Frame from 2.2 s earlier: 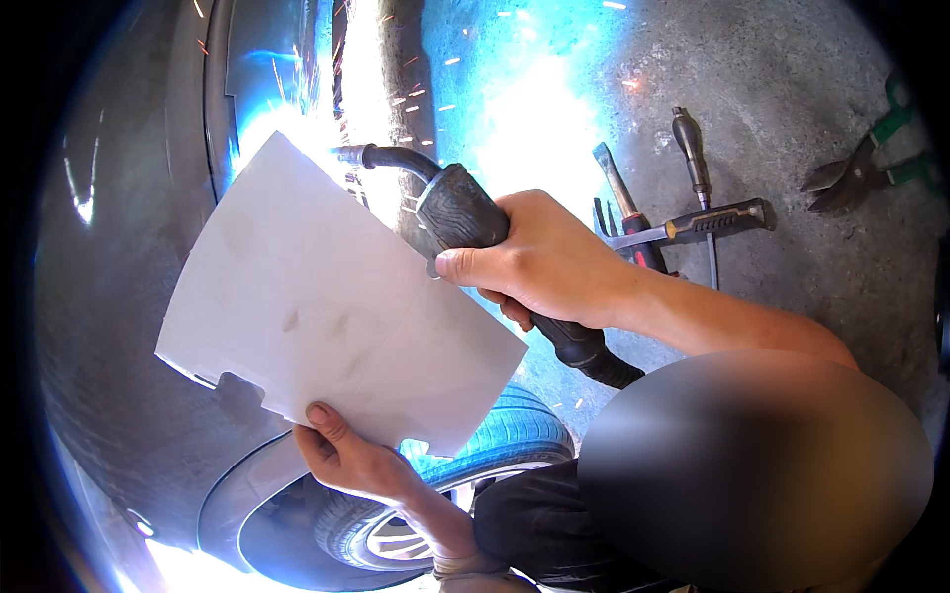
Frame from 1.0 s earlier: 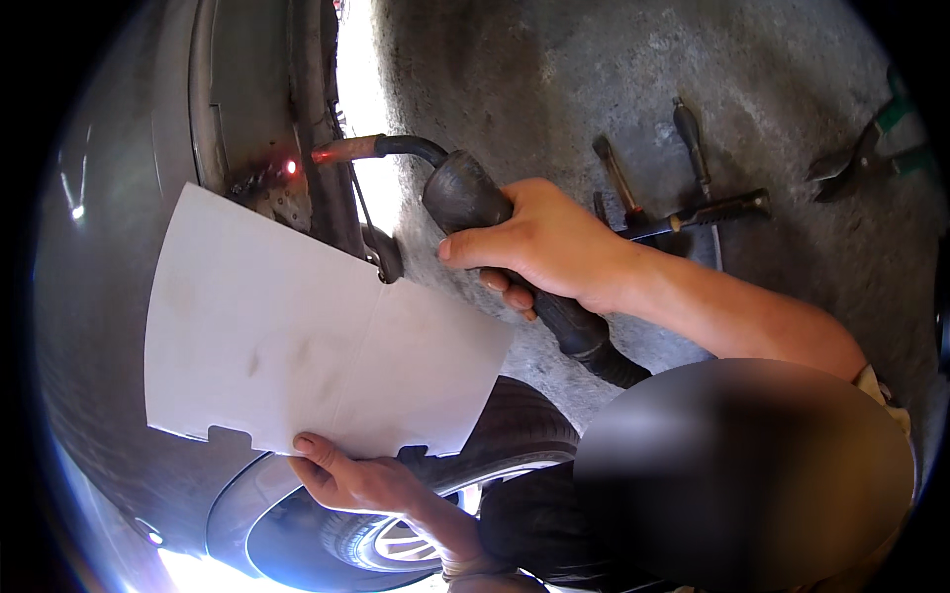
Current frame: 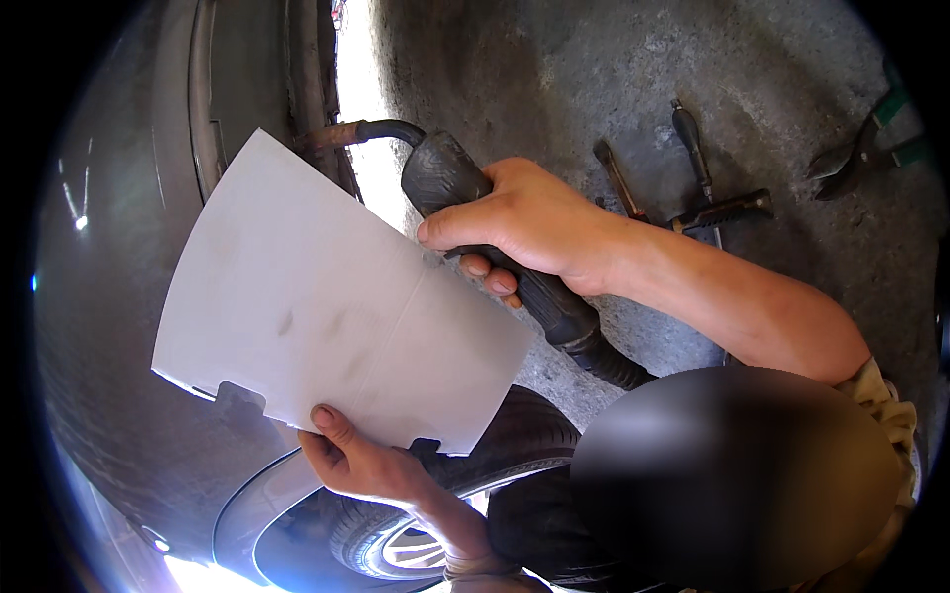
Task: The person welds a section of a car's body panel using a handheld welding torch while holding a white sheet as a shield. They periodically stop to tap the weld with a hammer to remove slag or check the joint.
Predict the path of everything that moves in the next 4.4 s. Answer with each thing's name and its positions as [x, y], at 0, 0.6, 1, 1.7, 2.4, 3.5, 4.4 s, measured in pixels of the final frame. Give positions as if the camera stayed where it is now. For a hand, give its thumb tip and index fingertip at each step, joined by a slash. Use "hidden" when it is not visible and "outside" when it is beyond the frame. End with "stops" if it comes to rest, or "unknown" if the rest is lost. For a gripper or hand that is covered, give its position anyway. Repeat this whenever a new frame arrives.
white shielding sheet: [335, 307] [334, 300] [323, 310] [312, 325] [311, 334] [326, 316] [316, 343]
black welding torch: [457, 191] [455, 193] [453, 194] [494, 187] [449, 176] [442, 198] [548, 223]
left hand: [311, 411]/[324, 400] [312, 405]/[329, 396] [302, 422]/[312, 404] [296, 438]/[310, 419] [290, 441]/[312, 424] [305, 418]/[310, 404] [301, 444]/[309, 431]
right hand: [428, 239]/[446, 254] [425, 240]/[449, 255] [421, 240]/[444, 260] [455, 231]/[477, 236] [432, 239]/[460, 252] [420, 253]/[450, 272] [512, 261]/[544, 285]

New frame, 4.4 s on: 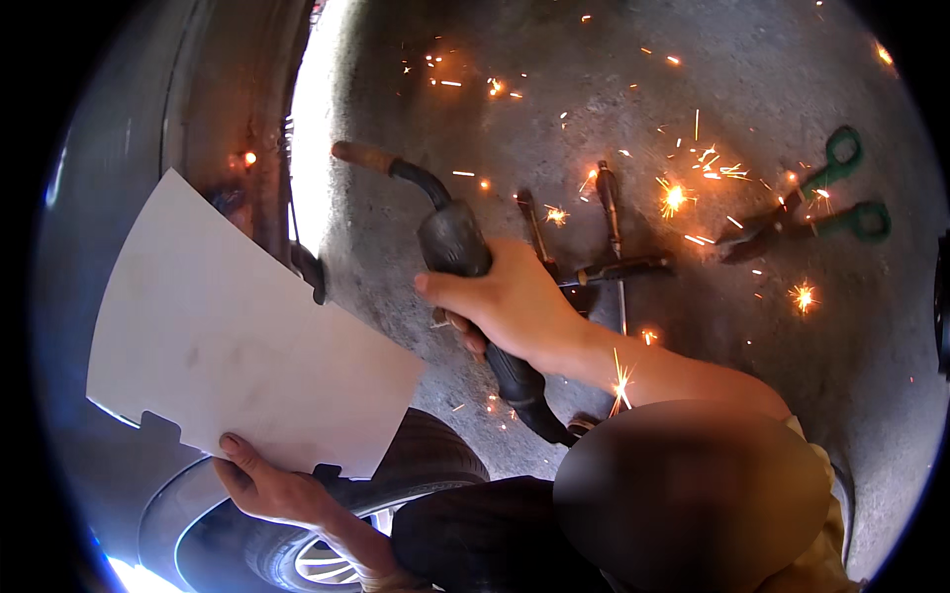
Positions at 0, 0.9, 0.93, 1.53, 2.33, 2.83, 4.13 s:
white shielding sheet: [237, 342] [235, 330] [235, 331] [262, 303] [235, 329] [240, 327] [237, 338]
black welding torch: [462, 259] [416, 220] [414, 221] [399, 230] [394, 225] [389, 228] [387, 236]
left hand: [219, 441]/[225, 429] [214, 442]/[224, 422] [215, 443]/[220, 422] [230, 401]/[237, 388] [215, 434]/[228, 422] stops
right hand: [424, 290]/[451, 315] [374, 217]/[413, 292] [370, 218]/[410, 293] [355, 248]/[392, 303] [351, 239]/[393, 303] [347, 240]/[394, 303] [345, 255]/[386, 314]

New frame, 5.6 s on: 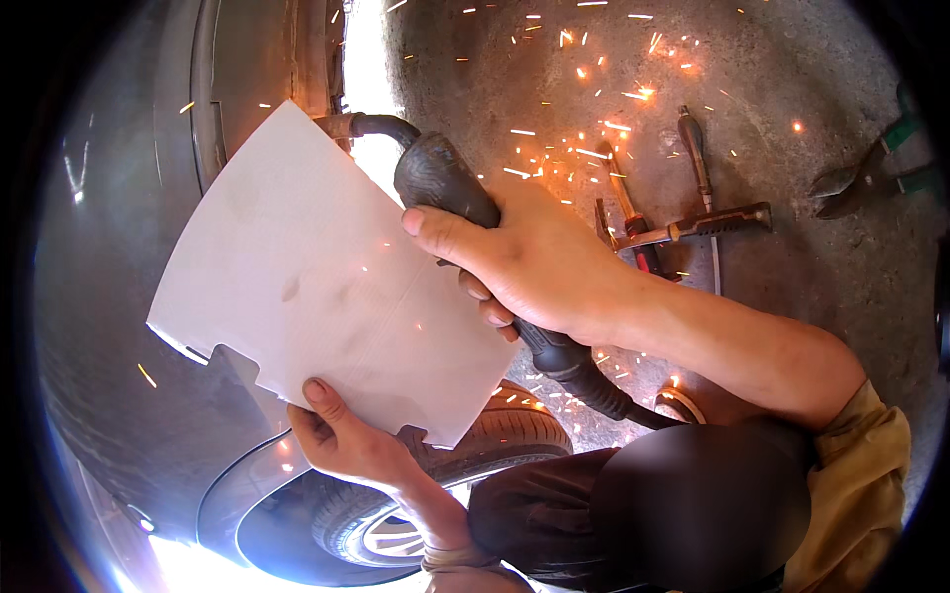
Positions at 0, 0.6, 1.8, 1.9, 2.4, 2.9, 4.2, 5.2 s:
white shielding sheet: [328, 285] [329, 283] [293, 340] [265, 355] [420, 320] [445, 241] [330, 413] [353, 399]
black welding torch: [459, 200] [455, 200] [474, 185] [484, 194] [649, 106] [650, 114] [437, 258] [485, 196]
left hand: [305, 383]/[320, 379] [304, 383]/[320, 379] [285, 450]/[298, 429] [283, 470]/[288, 443] [388, 342]/[384, 360] [422, 330]/[415, 347] [344, 505]/[309, 484] [357, 493]/[334, 471]
right hand: [421, 228]/[466, 289] [418, 229]/[463, 291] [439, 159]/[474, 251] [455, 166]/[482, 249] [653, 48]/[613, 122] [658, 62]/[620, 126] [421, 244]/[459, 278] [448, 197]/[499, 282]

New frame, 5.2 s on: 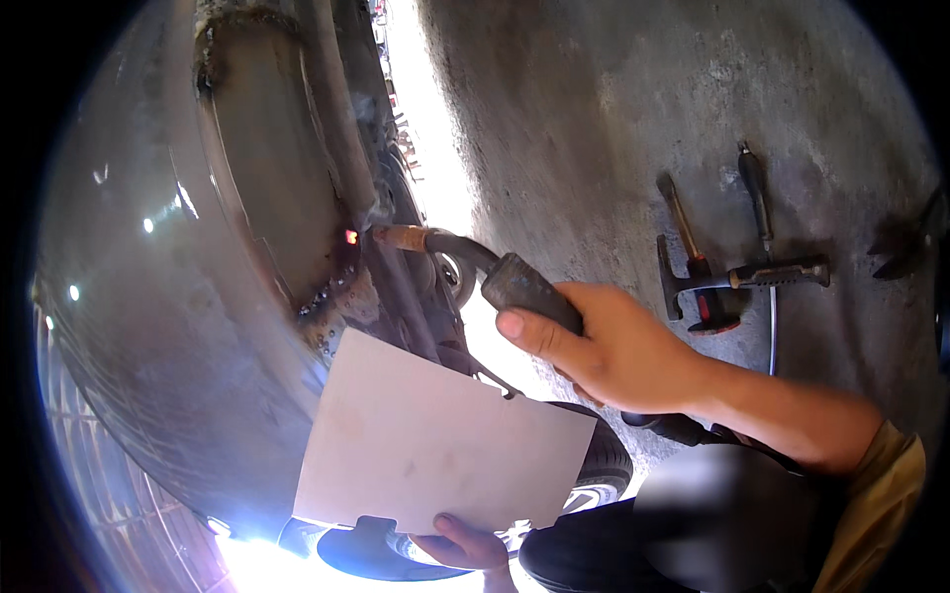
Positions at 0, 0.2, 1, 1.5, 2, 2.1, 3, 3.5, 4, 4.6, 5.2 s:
white shielding sheet: [430, 442] [431, 439] [395, 438] [389, 396] [372, 392] [373, 395] [382, 394] [378, 404] [377, 414] [379, 421] [388, 435]
black welding torch: [540, 304] [539, 313] [525, 335] [527, 347] [526, 339] [534, 335] [519, 345] [526, 350] [524, 356] [519, 352] [518, 351]
left hand: [432, 522]/[412, 499] [426, 521]/[406, 502] [395, 521]/[376, 499] [383, 478]/[372, 459] [366, 490]/[358, 469] [368, 495]/[359, 476] [377, 493]/[369, 475] [372, 502]/[364, 483] [373, 509]/[368, 492] [373, 513]/[363, 494] [385, 523]/[374, 499]
right hand: [504, 325]/[555, 375] [514, 309]/[565, 384] [501, 334]/[531, 392] [497, 330]/[526, 399] [506, 324]/[522, 382] [514, 320]/[524, 383] [494, 341]/[523, 395] [496, 345]/[521, 396] [493, 351]/[524, 396] [489, 349]/[522, 395] [493, 342]/[541, 407]

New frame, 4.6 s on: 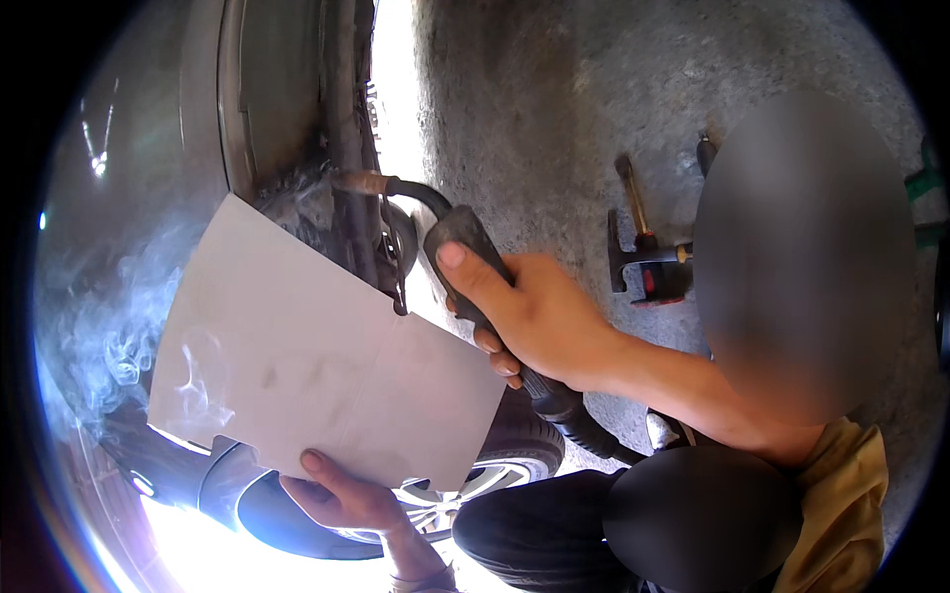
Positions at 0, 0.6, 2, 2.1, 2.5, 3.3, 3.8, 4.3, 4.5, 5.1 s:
white shielding sheet: [313, 356] [321, 373] [330, 375] [331, 373] [331, 373] [337, 372] [334, 375] [334, 380] stops
black welding torch: [475, 270] [475, 265] [480, 257] [471, 248] [472, 274] [469, 245] [479, 285] [462, 286] [450, 285] [446, 298]
left hand: [299, 457]/[289, 440] [311, 471]/[300, 448] [309, 474]/[296, 451] [310, 473]/[296, 451] [311, 471]/[299, 449] [315, 467]/[303, 446] [313, 470]/[298, 448] [314, 478]/[301, 456] stops
right hand: [448, 253]/[470, 324] [453, 246]/[490, 334] [450, 244]/[490, 334] [444, 247]/[482, 335] [444, 260]/[471, 335] [439, 260]/[472, 324] [443, 291]/[476, 336] [429, 302]/[472, 334] [419, 311]/[463, 326] [419, 310]/[461, 316]

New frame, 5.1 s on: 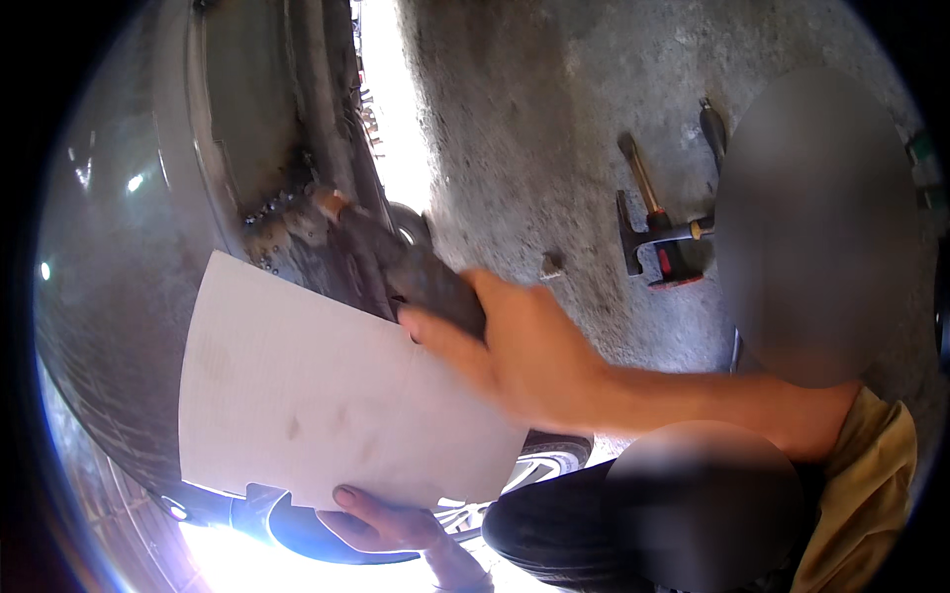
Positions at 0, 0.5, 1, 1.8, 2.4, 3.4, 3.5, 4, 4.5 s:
white shielding sheet: [344, 394] [344, 392] [345, 385] [341, 386] [344, 382] [332, 327] [331, 324] [322, 322] [313, 374]
black welding torch: [444, 298] [446, 281] [444, 278] [452, 270] [460, 248] [456, 250] [456, 249] [456, 244] [504, 249]
left hand: [333, 492]/[317, 470] [328, 493]/[318, 471] [331, 487]/[323, 467] [325, 488]/[318, 468] [326, 482]/[325, 464] [311, 412]/[317, 405] [311, 409]/[313, 400] [305, 405]/[307, 395] [305, 472]/[300, 451]
right hand: [415, 314]/[464, 314] [415, 299]/[464, 325] [419, 307]/[463, 325] [417, 294]/[466, 321] [426, 261]/[475, 291] [415, 275]/[466, 314] [418, 274]/[471, 314] [416, 266]/[478, 317] [471, 233]/[527, 306]

